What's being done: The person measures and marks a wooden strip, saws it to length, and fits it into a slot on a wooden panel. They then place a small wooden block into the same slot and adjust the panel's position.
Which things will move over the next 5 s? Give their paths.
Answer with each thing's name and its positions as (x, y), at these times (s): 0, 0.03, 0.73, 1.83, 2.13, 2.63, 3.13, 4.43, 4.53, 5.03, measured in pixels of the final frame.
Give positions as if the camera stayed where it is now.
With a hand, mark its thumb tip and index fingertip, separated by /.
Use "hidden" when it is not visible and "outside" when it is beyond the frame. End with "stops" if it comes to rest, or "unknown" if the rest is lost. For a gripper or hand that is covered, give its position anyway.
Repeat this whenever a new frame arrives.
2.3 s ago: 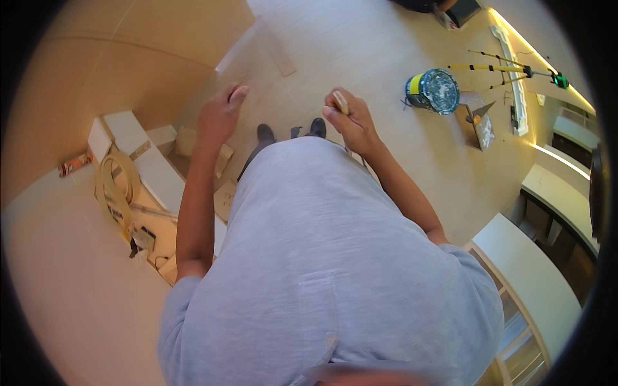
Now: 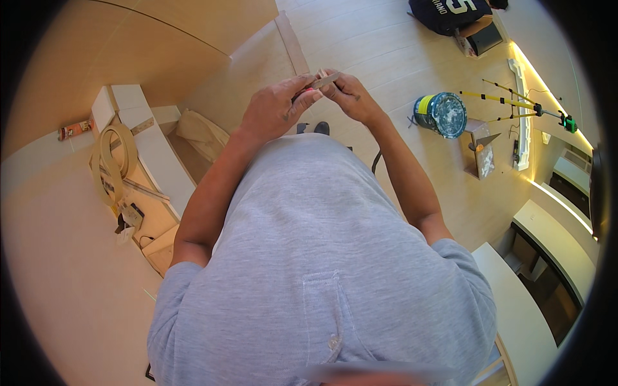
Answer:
long thin wooden strip: (326, 81) (326, 81) (354, 107) (353, 93) (375, 110) (339, 103) (261, 98) (188, 237) (192, 232) (187, 226)
red and black utility knife: (303, 91) (303, 91) (255, 83) (262, 82) (226, 112) (245, 152) (154, 204) (147, 207) stops
left hand: (320, 93)/(314, 78) (319, 94)/(313, 79) (275, 76)/(268, 69) (270, 79)/(263, 76) (233, 108)/(230, 109) (255, 150)/(246, 145) (162, 199)/(160, 202) (208, 232)/(208, 226) (209, 229)/(210, 224) (209, 222)/(215, 214)
right hand: (320, 84)/(315, 81) (320, 85)/(315, 83) (336, 87)/(329, 93) (345, 94)/(338, 93) (366, 83)/(344, 89) (326, 54)/(293, 62) (229, 96)/(203, 79) (154, 257)/(142, 250) (162, 248)/(150, 241) (161, 242)/(152, 237)

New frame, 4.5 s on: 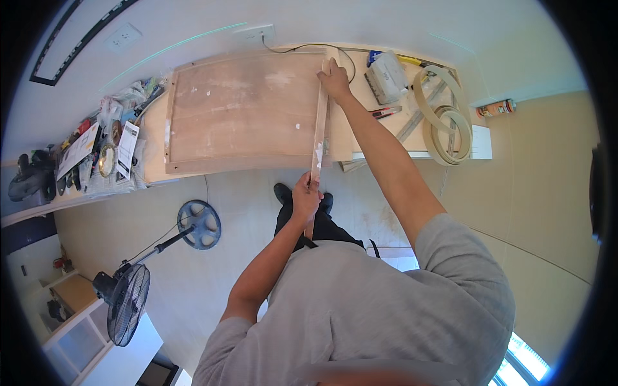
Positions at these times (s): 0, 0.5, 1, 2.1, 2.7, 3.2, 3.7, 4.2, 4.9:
long thin wooden strip: (320, 140) (331, 140) (333, 127) (333, 126) (335, 126) (337, 130) (338, 136) stops
left hand: (319, 178)/(321, 177) (329, 187)/(332, 197) (334, 189)/(339, 192) (338, 189)/(337, 180) (342, 188)/(342, 182) (343, 185)/(342, 178) stops
right hand: (318, 71)/(333, 57) (322, 70)/(333, 61) (321, 68)/(329, 58) (322, 68)/(333, 58) (322, 67)/(329, 57) (329, 65)/(332, 56) (330, 62)/(331, 54) (326, 63)/(328, 55) (324, 63)/(327, 52)

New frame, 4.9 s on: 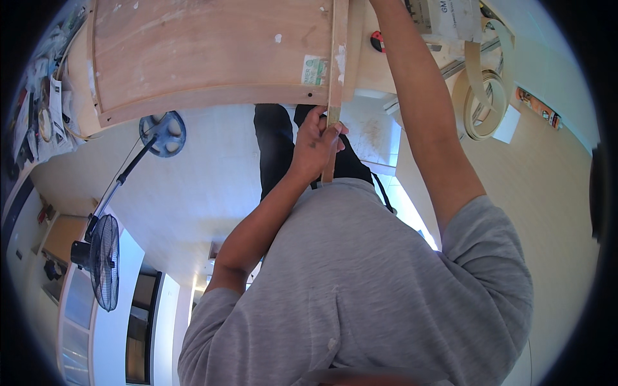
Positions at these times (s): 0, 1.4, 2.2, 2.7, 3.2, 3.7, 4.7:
long thin wooden strip: (338, 58) (333, 53) (334, 51) (334, 48) (334, 47) (335, 41) (336, 40)
left hand: (338, 125)/(333, 109) (330, 124)/(328, 109) (329, 111)/(333, 117) (328, 111)/(334, 117) (328, 114)/(333, 121) (328, 114)/(333, 122) (319, 121)/(314, 112)
right hand: outside outside outside outside (334, 51)/(340, 33) stops

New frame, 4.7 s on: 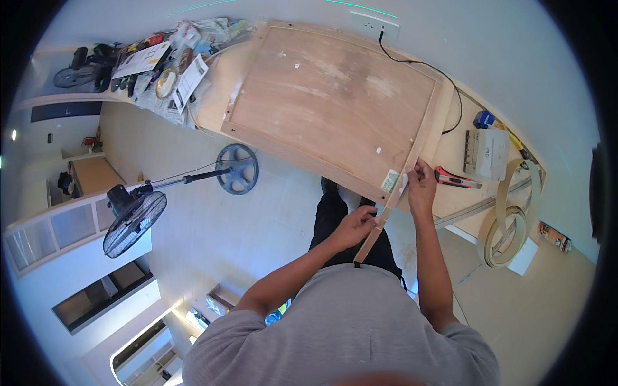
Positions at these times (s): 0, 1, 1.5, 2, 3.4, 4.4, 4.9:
long thin wooden strip: (410, 164) (409, 164) (407, 159) (401, 160) (404, 181) stops
red and black utility knife: (456, 179) (456, 179) (456, 179) (456, 179) (357, 179) (366, 182) (366, 181)
left hand: (377, 220)/(375, 213) (260, 224)/(258, 227) (266, 201)/(264, 202) (382, 183)/(381, 177) (350, 181)/(359, 171) (355, 183)/(366, 175) (356, 183)/(366, 175)
right hand: (408, 170)/(413, 160) (415, 157)/(419, 148) (410, 153)/(413, 145) (403, 155)/(407, 148) (409, 166)/(414, 158) stops

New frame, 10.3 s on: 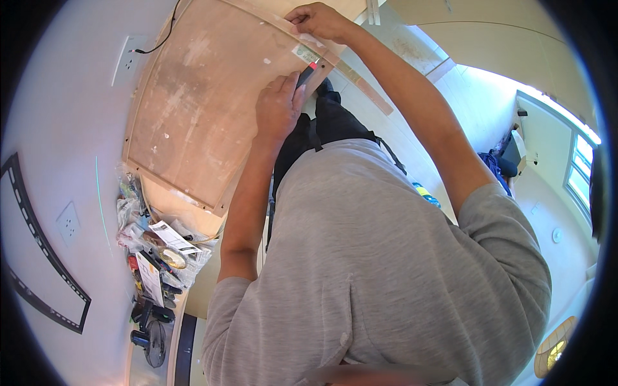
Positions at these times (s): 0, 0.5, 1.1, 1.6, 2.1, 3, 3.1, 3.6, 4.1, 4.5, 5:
long thin wooden strip: (309, 41) (309, 41) (307, 40) (299, 36) (294, 24) outside outside outside outside outside outside
red and black utility knife: (305, 74) (311, 76) (309, 75) (308, 75) (311, 70) (321, 50) (321, 49) (321, 44) (324, 43) (327, 47) (334, 58)
left hand: (303, 88)/(296, 74) (308, 90)/(300, 76) (307, 89)/(299, 75) (308, 90)/(300, 75) (308, 85)/(301, 68) (313, 69)/(311, 47) (313, 69)/(310, 47) (313, 65)/(311, 43) (317, 65)/(315, 43) (316, 70)/(313, 45) (323, 79)/(323, 56)
right hand: (296, 31)/(286, 24) (297, 29)/(287, 23) (294, 30)/(284, 25) (338, 71)/(344, 51) (340, 65)/(343, 47) (355, 47)/(360, 28) (355, 46)/(359, 27) (356, 42)/(358, 25) (360, 42)/(363, 24) (366, 45)/(367, 26) (372, 56)/(376, 38)

